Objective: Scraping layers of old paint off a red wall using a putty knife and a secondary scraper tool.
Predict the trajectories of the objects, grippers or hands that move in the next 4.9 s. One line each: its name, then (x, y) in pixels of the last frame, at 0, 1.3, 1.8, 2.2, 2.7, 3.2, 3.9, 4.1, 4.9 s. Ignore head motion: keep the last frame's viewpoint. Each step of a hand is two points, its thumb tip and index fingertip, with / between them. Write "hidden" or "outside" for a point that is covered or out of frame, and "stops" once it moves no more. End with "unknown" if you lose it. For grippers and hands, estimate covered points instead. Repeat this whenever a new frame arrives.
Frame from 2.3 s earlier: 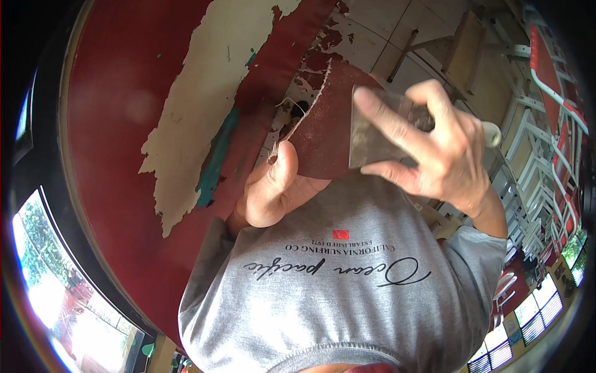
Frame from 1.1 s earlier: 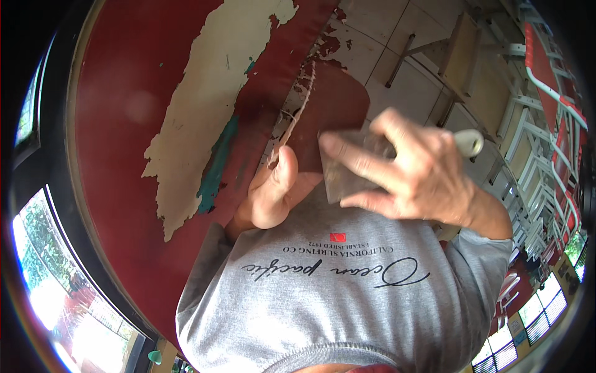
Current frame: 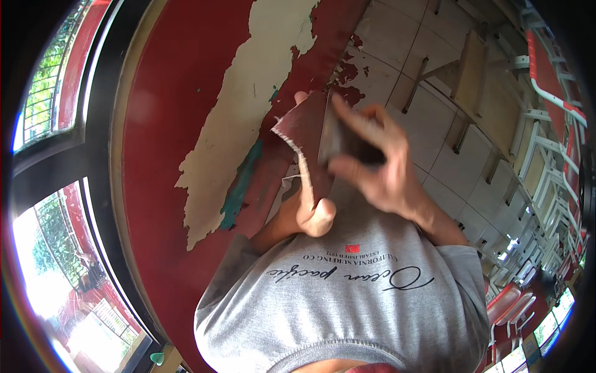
metal putty knife: (345, 140) (329, 144) (350, 115) (400, 102) (350, 138) (362, 114) (355, 109) (360, 111) (347, 128)
reddish-brown sandpaper piece: hidden (287, 132) (312, 140) (316, 127) (323, 133) (336, 137) (325, 132) (329, 136) (322, 130)
right hand: (328, 177)/(337, 102) (320, 172)/(321, 111) (339, 136)/(345, 84) (375, 106)/(393, 73) (340, 161)/(343, 116) (354, 133)/(359, 95) (347, 124)/(351, 89) (352, 130)/(357, 90) (336, 147)/(339, 109)

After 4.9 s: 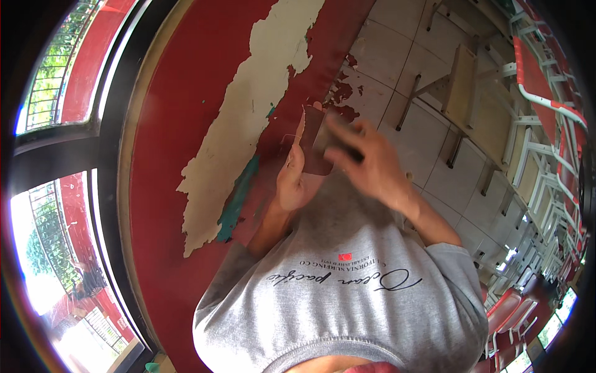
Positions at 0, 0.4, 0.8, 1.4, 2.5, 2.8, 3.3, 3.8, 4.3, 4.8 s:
metal putty knife: (337, 138) (350, 124) (296, 69) (302, 69) (302, 67) (302, 68) (299, 69) (299, 71) (301, 77) (304, 66)
reddish-brown sandpaper piece: (314, 140) (292, 144) (277, 138) (261, 133) (254, 160) (255, 164) (250, 168) (247, 186) (245, 199) (258, 173)
left hand: (292, 142)/(314, 108) (275, 157)/(283, 127) (257, 175)/(254, 152) (265, 139)/(264, 132) (248, 158)/(244, 155) (243, 164)/(239, 160) (239, 171)/(236, 170) (232, 194)/(231, 187) (221, 207)/(216, 204) (243, 173)/(241, 172)
right hand: (327, 156)/(330, 121) (343, 89)/(336, 91) (294, 65)/(303, 63) (299, 71)/(306, 68) (299, 68)/(306, 66) (298, 70)/(307, 68) (297, 70)/(306, 69) (296, 72)/(305, 73) (301, 84)/(306, 78) (305, 73)/(308, 70)

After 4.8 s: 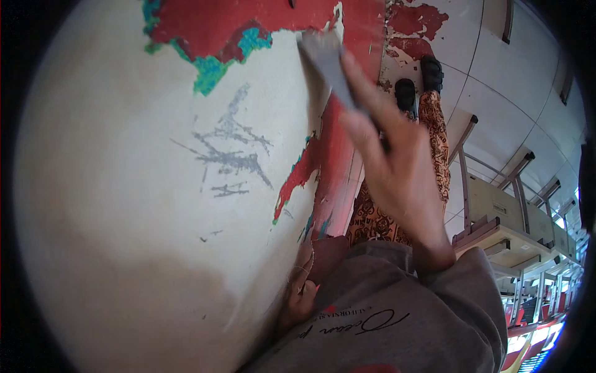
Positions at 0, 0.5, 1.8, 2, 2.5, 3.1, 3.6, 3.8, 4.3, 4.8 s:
metal putty knife: (331, 70) (321, 93) (346, 98) (323, 101) (318, 91) (315, 71) (320, 56) (319, 53) (321, 52) (346, 114)
reddish-brown sandpaper piece: (328, 254) (325, 244) (392, 230) (350, 179) (329, 155) (412, 175) (421, 156) (417, 148) (422, 135) (402, 185)
left hand: (308, 280)/(306, 260) (311, 264)/(311, 243) (351, 181)/(317, 142) (361, 124)/(314, 101) (325, 101)/(333, 114) (326, 79)/(333, 102) (336, 64)/(341, 95) (332, 54)/(342, 81) (336, 54)/(344, 60) (330, 114)/(346, 142)
right hand: (347, 117)/(348, 67) (336, 140)/(342, 76) (351, 78)/(331, 82) (331, 81)/(311, 95) (330, 89)/(308, 108) (335, 77)/(312, 105) (335, 54)/(309, 82) (336, 49)/(314, 77) (331, 43)/(313, 68) (335, 69)/(359, 27)

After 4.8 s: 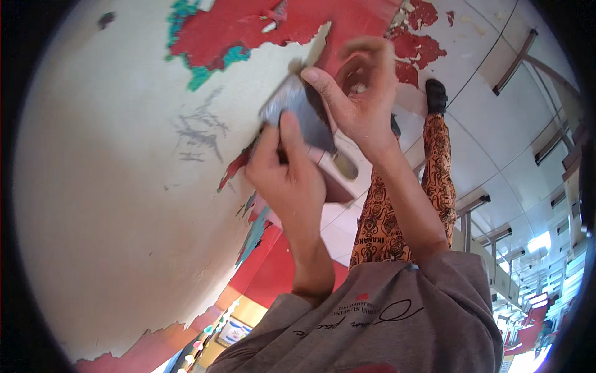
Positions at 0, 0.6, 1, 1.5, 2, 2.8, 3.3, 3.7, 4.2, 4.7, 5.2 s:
metal putty knife: (303, 117) (303, 142) (322, 154) (337, 160) (307, 143) (277, 71) (282, 88) (272, 99) (272, 101) (276, 99) (268, 107)
reddish-brown sandpaper piece: (335, 189) (325, 207) (334, 216) (344, 222) (336, 207) (344, 192) (339, 199) (333, 206) (329, 192) (335, 190) (328, 210)
left hand: (288, 114)/(296, 140) (287, 150)/(298, 168) (309, 163)/(318, 174) (323, 170)/(329, 177) (296, 149)/(308, 153) (273, 85)/(313, 120) (266, 102)/(290, 108) (264, 120)/(288, 131) (255, 114)/(286, 125) (259, 110)/(284, 124) (259, 114)/(282, 137)
right hand: (305, 75)/(343, 43) (297, 29)/(313, 22) (288, 34)/(306, 11) (345, 20)/(365, 6) (335, 80)/(330, 58) (292, 111)/(300, 48) (310, 89)/(289, 91) (295, 87)/(263, 103) (291, 83)/(264, 100) (292, 75)/(269, 98) (283, 82)/(265, 105)

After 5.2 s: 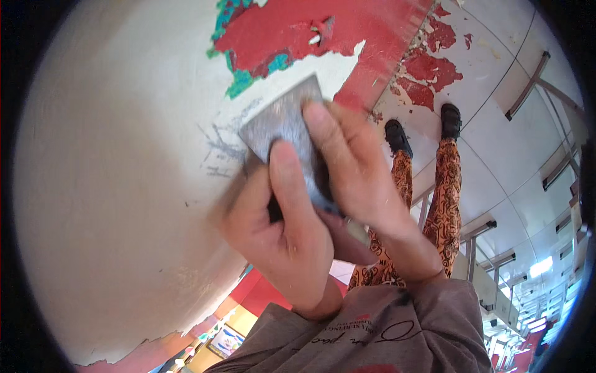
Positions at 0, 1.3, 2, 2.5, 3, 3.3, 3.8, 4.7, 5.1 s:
metal putty knife: (291, 129) (228, 216) (226, 188) (223, 196) (212, 185) (210, 171) (215, 162) (226, 176) (228, 175)
reddish-brown sandpaper piece: (346, 242) (299, 316) (309, 304) (302, 314) (293, 323) (301, 314) (310, 309) stops
left hand: (281, 136)/(302, 162) (210, 238)/(256, 249) (212, 217)/(260, 224) (205, 220)/(249, 229) (192, 218)/(246, 231) (204, 211)/(260, 237) (205, 204)/(263, 222) (210, 214)/(247, 233) (204, 202)/(251, 226)
right hand: (309, 104)/(286, 126) (243, 170)/(230, 177) (253, 145)/(234, 180) (255, 144)/(231, 185) (250, 126)/(216, 176) (246, 114)/(213, 175) (252, 115)/(239, 174) (245, 108)/(242, 177) (256, 108)/(248, 167)

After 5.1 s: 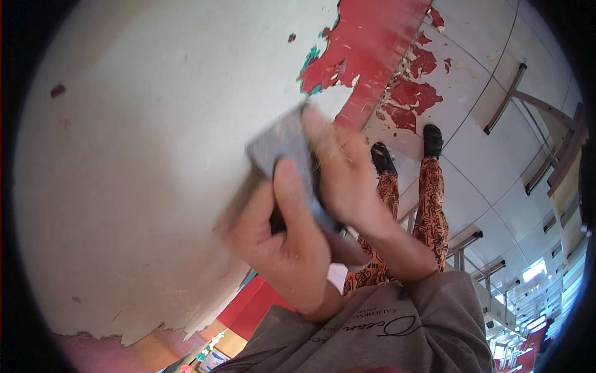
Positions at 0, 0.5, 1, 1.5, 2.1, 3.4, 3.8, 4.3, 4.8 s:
metal putty knife: (287, 151) (308, 168) (295, 142) (289, 148) (287, 143) (294, 128) (304, 153) (294, 282) (122, 271)
reddish-brown sandpaper piece: (345, 250) (342, 244) (345, 260) (330, 249) (346, 253) (351, 236) (342, 264) outside outside
left hand: (279, 160)/(298, 190) (296, 177)/(311, 188) (300, 163)/(292, 141) (282, 156)/(288, 163) (297, 143)/(304, 157) (304, 140)/(309, 149) (318, 192)/(316, 182) outside outside
right hand: (312, 109)/(293, 153) (325, 156)/(308, 163) (307, 170)/(306, 108) (295, 165)/(305, 108) (301, 197)/(313, 131) (314, 178)/(329, 114) (307, 192)/(320, 133) (259, 294)/(273, 213) unknown

